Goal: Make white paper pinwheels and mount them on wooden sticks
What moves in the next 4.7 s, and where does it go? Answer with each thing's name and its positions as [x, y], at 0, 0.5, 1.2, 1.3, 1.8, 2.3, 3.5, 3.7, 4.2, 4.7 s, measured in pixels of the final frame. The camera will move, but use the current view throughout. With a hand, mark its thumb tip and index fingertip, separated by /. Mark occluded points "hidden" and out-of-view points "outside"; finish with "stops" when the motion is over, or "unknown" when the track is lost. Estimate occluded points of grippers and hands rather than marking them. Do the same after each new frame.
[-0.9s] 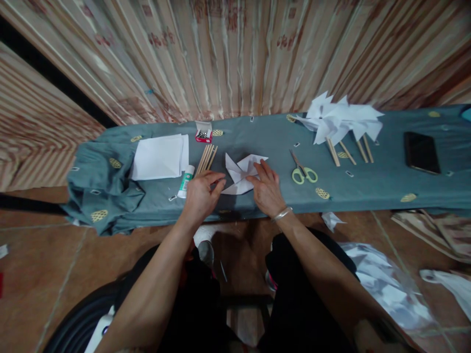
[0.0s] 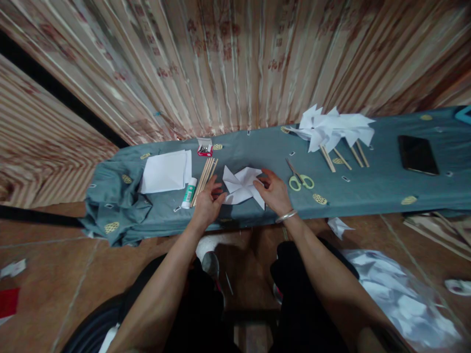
left hand: [225, 193]/[217, 175] [225, 186]/[211, 174] [238, 194]/[234, 186] [237, 193]/[232, 186] [232, 187]/[225, 176] [235, 199]/[240, 193] [240, 194]/[245, 190] stops
right hand: [254, 182]/[259, 169] [252, 180]/[257, 169] [252, 180]/[255, 168] [250, 183]/[252, 169] [248, 183]/[254, 170] [253, 198]/[245, 190] stops

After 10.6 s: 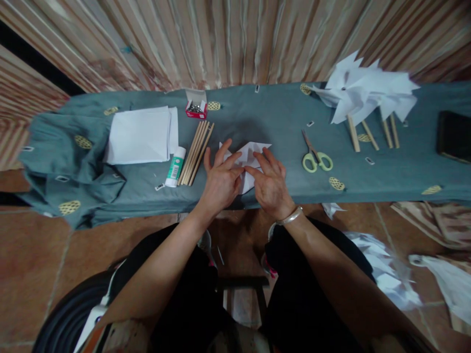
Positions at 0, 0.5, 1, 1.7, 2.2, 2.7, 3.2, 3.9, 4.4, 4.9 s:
white paper pinwheel: [246, 166] [248, 165] [248, 165] [242, 165] [241, 160] [228, 170] [118, 134] [90, 136] [97, 132] [107, 129]
left hand: [244, 172]/[246, 174] [246, 173]/[250, 172] [246, 173]/[250, 176] [220, 169]/[214, 146] [211, 170]/[192, 153] [224, 166]/[227, 149] [127, 141]/[115, 124] [99, 143]/[92, 136] [112, 140]/[107, 135] [119, 137]/[122, 134]
right hand: [255, 177]/[242, 168] [261, 175]/[247, 168] [257, 177]/[245, 170] [254, 162]/[266, 142] [257, 160]/[266, 126] [255, 150]/[267, 113] [239, 137]/[236, 139] [192, 107]/[192, 109] stops

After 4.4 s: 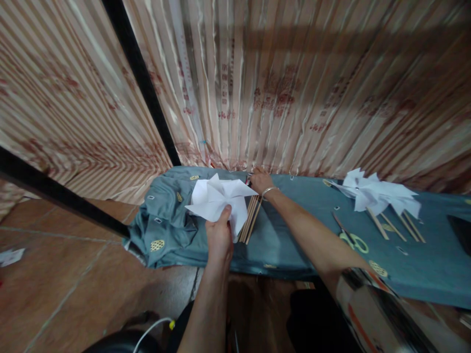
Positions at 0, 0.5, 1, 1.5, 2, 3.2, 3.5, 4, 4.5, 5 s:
white paper pinwheel: [222, 199] [229, 199] [233, 199] [234, 199] [246, 198] [285, 203] [283, 205] [283, 210] [297, 220] [299, 222]
small metal thumbtack: hidden hidden hidden hidden hidden hidden hidden [313, 219] [304, 225] [304, 225]
left hand: [230, 205]/[225, 201] [238, 205]/[232, 202] [242, 204]/[236, 202] [242, 205]/[237, 202] [253, 205]/[247, 203] [288, 207]/[278, 199] [287, 209]/[277, 203] [286, 214]/[276, 207] [299, 224]/[292, 222] [299, 226]/[294, 225]
right hand: [252, 183]/[250, 182] [250, 182]/[250, 181] [253, 182]/[251, 180] [253, 181]/[254, 179] [287, 210]/[286, 216] [309, 226]/[300, 226] [310, 226]/[302, 227] [317, 222]/[315, 220] [309, 229]/[309, 229] [308, 229]/[307, 229]

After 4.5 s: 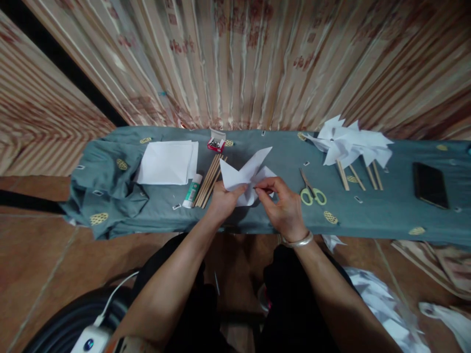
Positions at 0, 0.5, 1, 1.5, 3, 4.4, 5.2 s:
white paper pinwheel: [249, 181] [250, 183] [250, 184] [251, 186] [256, 189] stops
left hand: [249, 186]/[245, 184] [249, 188]/[246, 187] [249, 189]/[246, 187] [252, 190]/[247, 190] [257, 192]/[249, 190] stops
right hand: [258, 190]/[258, 190] [258, 190]/[256, 190] [257, 190]/[256, 191] [257, 190]/[257, 191] [259, 190]/[278, 164] [256, 190]/[270, 167] [255, 190]/[268, 167]

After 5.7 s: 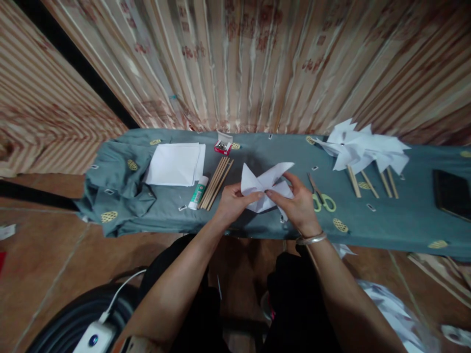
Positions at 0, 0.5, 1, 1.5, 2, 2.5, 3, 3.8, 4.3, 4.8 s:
white paper pinwheel: [264, 189] [268, 190] [267, 192] [273, 189] [265, 193] [265, 197] [268, 212] [271, 212] [270, 216] [270, 216]
wooden stick: [220, 184] [226, 172] [234, 177] [245, 183] [238, 186] [243, 193] [246, 203] [249, 206] stops
left hand: [265, 193]/[259, 189] [226, 177]/[232, 169] unknown
right hand: [266, 192]/[277, 174] [270, 193]/[279, 177] [270, 197]/[279, 176] [281, 193]/[289, 170] [273, 197]/[280, 174] [276, 201]/[291, 168] [275, 216]/[283, 184] [278, 216]/[295, 179] stops

